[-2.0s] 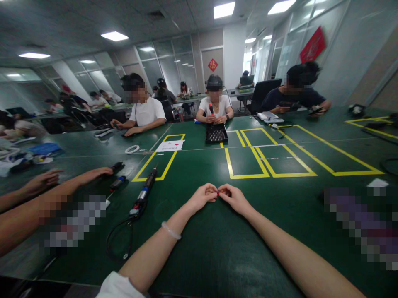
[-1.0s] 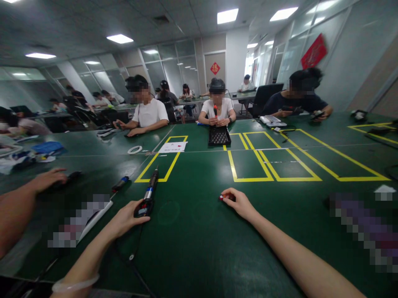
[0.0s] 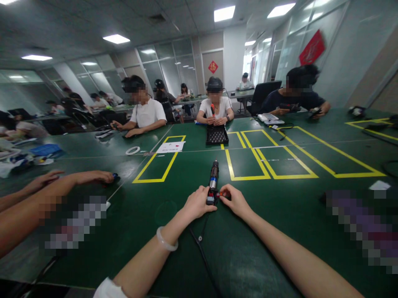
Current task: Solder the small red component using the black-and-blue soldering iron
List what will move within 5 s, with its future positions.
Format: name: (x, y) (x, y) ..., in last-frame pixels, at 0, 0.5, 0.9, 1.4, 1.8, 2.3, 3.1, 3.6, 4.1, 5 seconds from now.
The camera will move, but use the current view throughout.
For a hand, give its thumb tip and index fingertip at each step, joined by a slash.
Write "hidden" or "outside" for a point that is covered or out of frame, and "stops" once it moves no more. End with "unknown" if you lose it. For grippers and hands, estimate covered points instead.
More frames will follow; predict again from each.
black-and-blue soldering iron: (213, 183) (213, 183) (214, 181) (192, 189) (152, 192) (138, 193) (136, 196) (136, 196) (136, 196) (139, 191)
left hand: (216, 209)/(212, 192) (219, 209)/(215, 188) (219, 200)/(212, 185) (190, 207)/(186, 191) (152, 207)/(145, 196) (139, 208)/(130, 196) (200, 191)/(203, 190) (219, 194)/(219, 194) (221, 199)/(219, 197) (143, 210)/(135, 191)
right hand: (222, 198)/(221, 195) (225, 198)/(220, 195) (224, 199)/(219, 196) (223, 200)/(220, 200) (222, 201)/(220, 203) (222, 202)/(220, 203) (222, 199)/(220, 199) (219, 199)/(219, 198) (221, 196)/(221, 197) (220, 203)/(216, 200)

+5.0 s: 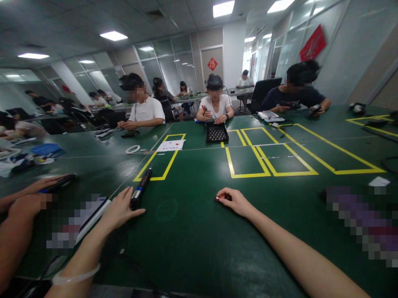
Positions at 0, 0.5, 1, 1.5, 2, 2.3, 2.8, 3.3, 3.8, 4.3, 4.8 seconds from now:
black-and-blue soldering iron: (141, 189) (141, 191) (179, 182) (211, 181) (214, 181) (214, 181) (210, 180) (169, 187) (141, 190) (144, 187) (139, 193)
left hand: (144, 207)/(136, 189) (143, 212)/(139, 200) (185, 202)/(177, 192) (215, 203)/(208, 190) (216, 203)/(211, 191) (217, 204)/(212, 185) (211, 199)/(205, 183) (167, 205)/(163, 190) (139, 205)/(134, 193) (146, 198)/(144, 198) (221, 188)/(223, 184)

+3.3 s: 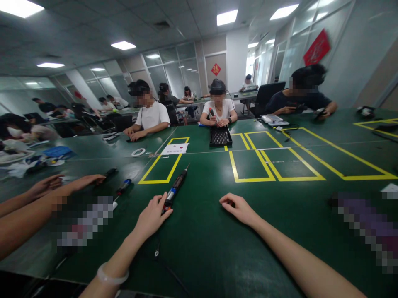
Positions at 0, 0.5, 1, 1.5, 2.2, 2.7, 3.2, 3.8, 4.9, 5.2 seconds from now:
black-and-blue soldering iron: (173, 190) (146, 193) (149, 189) (144, 195) (144, 195) (144, 195) (145, 194) (168, 191) (214, 187) (213, 185)
small red component: hidden hidden hidden (225, 196) (223, 196) (222, 198) (222, 199) (221, 201) stops
left hand: (171, 208)/(168, 193) (144, 208)/(140, 195) (151, 201)/(149, 201) (225, 192)/(227, 188) (225, 198)/(223, 196) (208, 198)/(207, 182) (140, 215)/(137, 198) (172, 210)/(166, 199) (220, 211)/(215, 193) (218, 205)/(212, 188)
right hand: (224, 204)/(221, 203) (224, 205)/(220, 204) (223, 204)/(221, 205) (225, 198)/(224, 195) (224, 196)/(225, 196) (224, 200)/(222, 197) (224, 202)/(221, 199) (223, 203)/(221, 201) (221, 204)/(218, 203) (221, 207)/(217, 203)

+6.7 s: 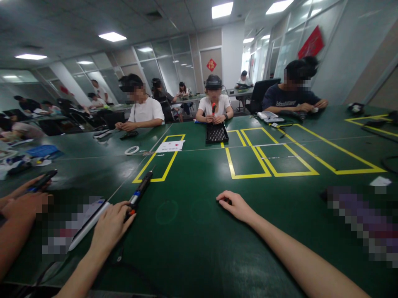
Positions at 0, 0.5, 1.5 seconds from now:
left hand: (135, 215)/(131, 212) (202, 195)/(206, 190) (219, 203)/(219, 198)

